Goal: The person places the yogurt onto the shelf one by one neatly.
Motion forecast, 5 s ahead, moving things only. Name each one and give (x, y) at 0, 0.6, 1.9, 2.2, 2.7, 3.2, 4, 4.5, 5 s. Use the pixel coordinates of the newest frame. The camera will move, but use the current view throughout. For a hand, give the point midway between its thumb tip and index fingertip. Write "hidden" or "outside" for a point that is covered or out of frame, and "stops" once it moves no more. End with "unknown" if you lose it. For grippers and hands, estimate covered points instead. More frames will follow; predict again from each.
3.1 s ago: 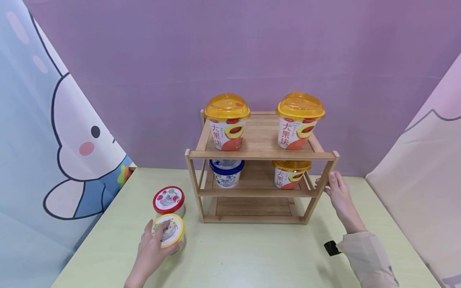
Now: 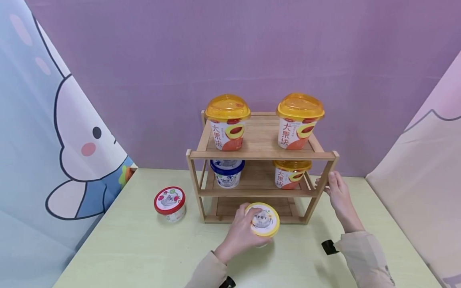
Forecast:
small white yogurt cup with yellow-rimmed lid: (261, 223) (276, 218) (281, 210) (282, 209) (282, 207) stops
left hand: (266, 226) (280, 218) (284, 203) (283, 201) (281, 201) (283, 199) (284, 196) (279, 197) (276, 208)

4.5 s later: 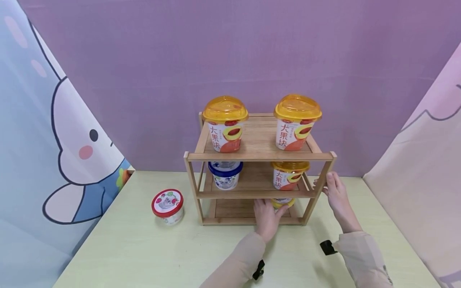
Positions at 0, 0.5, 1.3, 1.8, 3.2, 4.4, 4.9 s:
left hand: (277, 198) (275, 209) (247, 218) (217, 215) (168, 212) (169, 215) (174, 211)

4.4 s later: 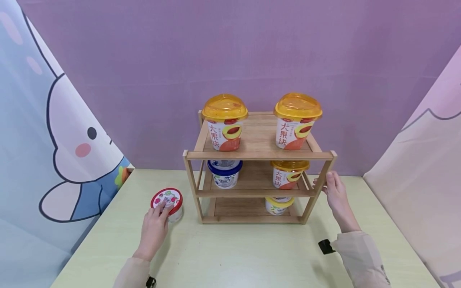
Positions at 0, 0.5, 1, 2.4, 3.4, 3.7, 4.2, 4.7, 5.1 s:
left hand: (168, 214) (173, 210) (175, 209) (176, 211) (179, 209) (174, 209) stops

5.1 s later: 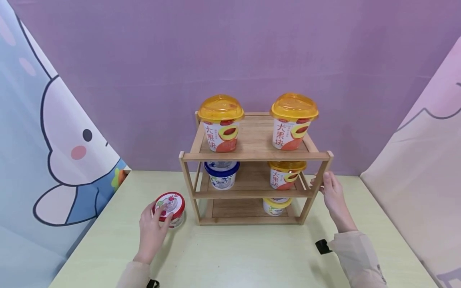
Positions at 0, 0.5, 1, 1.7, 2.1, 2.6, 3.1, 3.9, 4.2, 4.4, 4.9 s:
strawberry yogurt cup with red-rimmed lid: (169, 210) (171, 210) (170, 210) (169, 210) (166, 213) (170, 219) (183, 220) (214, 222) (220, 219) (222, 218) (223, 213)
left hand: (167, 213) (169, 208) (170, 208) (167, 208) (163, 210) (167, 216) (182, 220) (214, 223) (220, 220) (222, 217) (222, 206)

